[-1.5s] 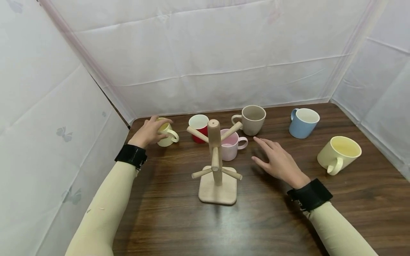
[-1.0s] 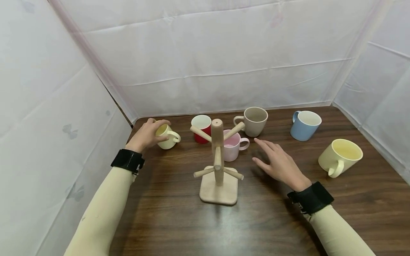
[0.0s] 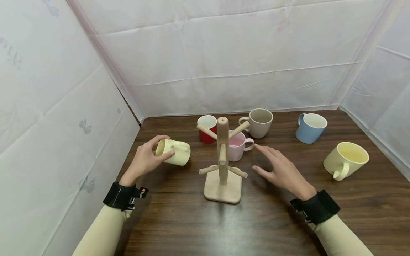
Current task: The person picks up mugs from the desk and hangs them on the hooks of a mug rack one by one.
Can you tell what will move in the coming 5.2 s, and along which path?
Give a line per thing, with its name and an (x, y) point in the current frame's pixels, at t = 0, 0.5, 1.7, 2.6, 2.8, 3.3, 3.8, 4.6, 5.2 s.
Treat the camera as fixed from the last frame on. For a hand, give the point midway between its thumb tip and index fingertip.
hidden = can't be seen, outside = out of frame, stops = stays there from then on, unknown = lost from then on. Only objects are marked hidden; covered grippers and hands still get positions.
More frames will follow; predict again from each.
pale yellow mug: (174, 152) (180, 164) (192, 192) (213, 202) (219, 202) (230, 200) (238, 199) (244, 193) (241, 188)
left hand: (165, 146) (168, 158) (178, 186) (199, 195) (205, 195) (214, 194) (221, 192) (226, 193) (224, 191)
right hand: (250, 158) (244, 170) (227, 194) (226, 203) (225, 203) (235, 202) (245, 198) (251, 188) (247, 180)

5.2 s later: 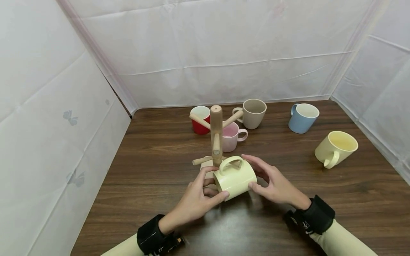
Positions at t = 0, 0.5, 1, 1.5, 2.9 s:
left hand: (218, 182) (217, 181) (215, 180) (216, 179) (197, 157)

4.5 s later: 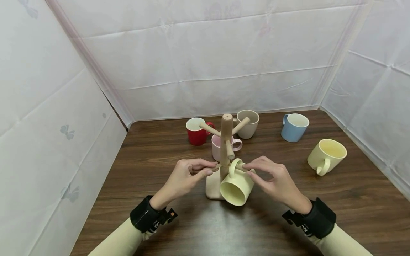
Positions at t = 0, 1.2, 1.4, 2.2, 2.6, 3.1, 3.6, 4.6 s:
pale yellow mug: (237, 184) (252, 173) (254, 171) (255, 167) (255, 167) (257, 165) (262, 159) (263, 158)
wooden mug rack: (226, 156) (241, 145) (243, 143) (244, 140) (245, 140) (246, 139) stops
left hand: (209, 170) (226, 160) (228, 157) (230, 153) (230, 153) (233, 155) (239, 157) (223, 140)
right hand: (242, 171) (257, 158) (259, 156) (260, 153) (261, 153) (263, 149) (262, 141) (266, 139)

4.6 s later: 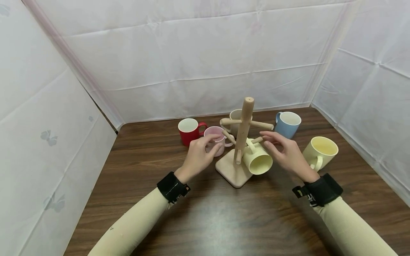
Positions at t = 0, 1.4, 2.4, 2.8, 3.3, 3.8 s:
pink mug: (215, 140) (217, 142) (216, 143) (212, 145) (206, 151) (204, 161)
left hand: (217, 142) (218, 136) (217, 136) (212, 138) (204, 141) (198, 147)
right hand: (260, 139) (267, 147) (267, 149) (266, 150) (267, 151) (271, 151)

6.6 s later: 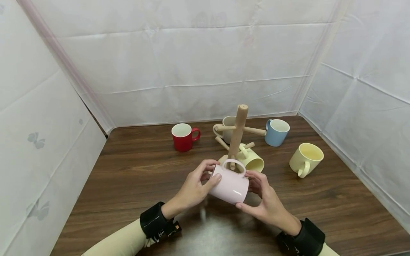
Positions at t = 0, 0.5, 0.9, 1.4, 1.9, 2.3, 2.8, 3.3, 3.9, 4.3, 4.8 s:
pink mug: (229, 185) (229, 183) (230, 181) (230, 179) (230, 179) (229, 177) (229, 177) (229, 176) stops
left hand: (215, 172) (215, 170) (216, 168) (216, 166) (217, 165) (216, 164) stops
right hand: (238, 189) (238, 187) (238, 185) (237, 182) (236, 181) (235, 180) stops

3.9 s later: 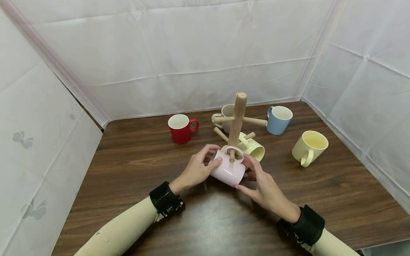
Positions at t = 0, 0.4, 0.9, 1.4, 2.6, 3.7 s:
left hand: (216, 155) (216, 154) (216, 155) (216, 155) (209, 140) (232, 126)
right hand: (236, 171) (236, 171) (235, 171) (235, 171) (239, 165) (225, 158)

